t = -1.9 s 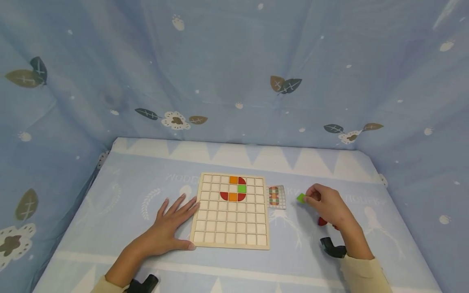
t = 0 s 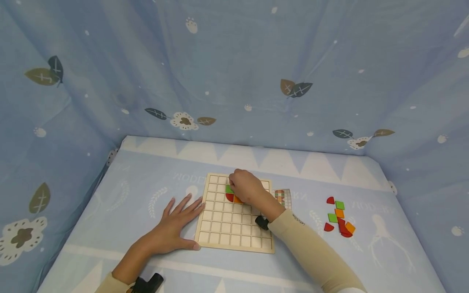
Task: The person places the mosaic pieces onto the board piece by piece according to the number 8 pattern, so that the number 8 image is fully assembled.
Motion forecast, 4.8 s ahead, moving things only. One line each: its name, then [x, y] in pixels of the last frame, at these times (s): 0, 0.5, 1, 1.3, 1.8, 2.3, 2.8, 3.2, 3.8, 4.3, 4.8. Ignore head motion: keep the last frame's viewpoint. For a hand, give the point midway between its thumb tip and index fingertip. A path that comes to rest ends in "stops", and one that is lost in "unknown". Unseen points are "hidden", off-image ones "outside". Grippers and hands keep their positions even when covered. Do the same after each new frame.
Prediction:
red quarter-circle tile: [331, 200] [331, 200] [331, 200] [331, 200] [331, 198] [328, 200] [276, 183] [242, 176] [230, 181] stops
right hand: [230, 187] [261, 189] [315, 199] [329, 199] [331, 201] [328, 200] [278, 183] [243, 176] [229, 179] [231, 180] [233, 183]

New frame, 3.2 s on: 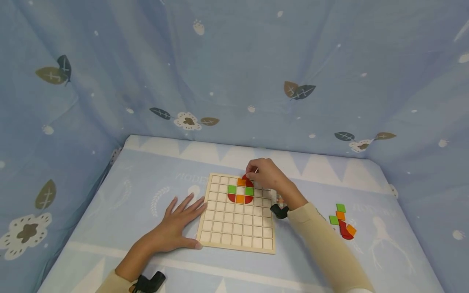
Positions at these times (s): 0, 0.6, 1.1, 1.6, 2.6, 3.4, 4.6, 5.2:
red quarter-circle tile: [245, 177] [233, 181] stops
right hand: [245, 176] [231, 179] [233, 180] [235, 183] [321, 211] [334, 225] [341, 217] [343, 219]

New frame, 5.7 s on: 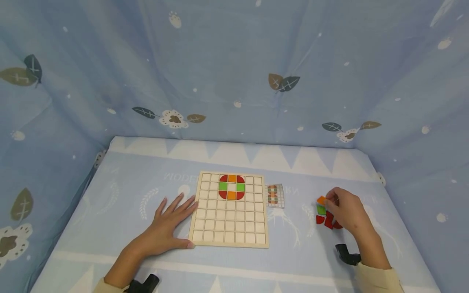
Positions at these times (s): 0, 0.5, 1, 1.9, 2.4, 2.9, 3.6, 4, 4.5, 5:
orange square tile: [322, 200] [266, 194] [233, 201] [231, 204] stops
red quarter-circle tile: [328, 223] [328, 223] [328, 223] [328, 223] [328, 223] [328, 221] [328, 220] [325, 219] [322, 219] [287, 203]
right hand: [324, 203] [268, 194] [234, 199] [230, 203] [236, 207] [294, 203] [326, 225] [326, 224] [323, 222] [287, 202]

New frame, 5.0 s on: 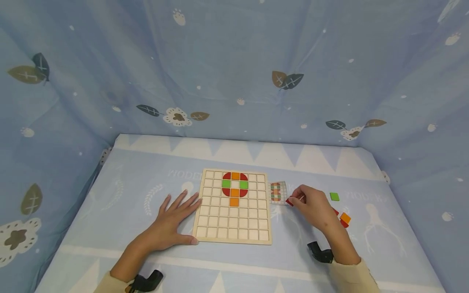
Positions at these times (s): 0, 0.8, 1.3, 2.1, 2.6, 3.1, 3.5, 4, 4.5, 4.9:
red quarter-circle tile: [290, 201] [244, 201] stops
right hand: [290, 200] [242, 199] [239, 201] [245, 201] [296, 200] [334, 202] [327, 208] [323, 212] [326, 214] [327, 214]

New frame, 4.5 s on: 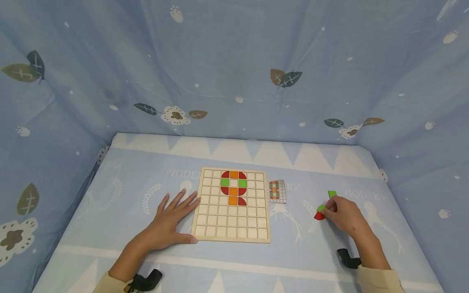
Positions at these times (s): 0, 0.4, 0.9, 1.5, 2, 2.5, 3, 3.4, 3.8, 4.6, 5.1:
green square tile: [322, 208] [321, 209] [300, 201] [252, 202] [243, 209] stops
right hand: [325, 213] [325, 212] [303, 202] [254, 202] [243, 207] [242, 210] [268, 207] [305, 208] [319, 218] [321, 219] [318, 217]

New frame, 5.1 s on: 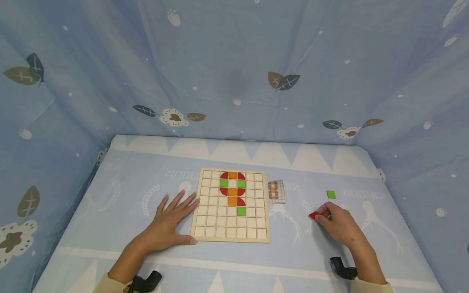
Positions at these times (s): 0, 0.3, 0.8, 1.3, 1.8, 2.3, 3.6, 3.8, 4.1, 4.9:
red quarter-circle tile: [314, 215] [298, 216] [263, 217] [242, 221] stops
right hand: [316, 218] [299, 217] [264, 217] [242, 219] [240, 221] [239, 222] [330, 204] [344, 204] [349, 209] [342, 218]

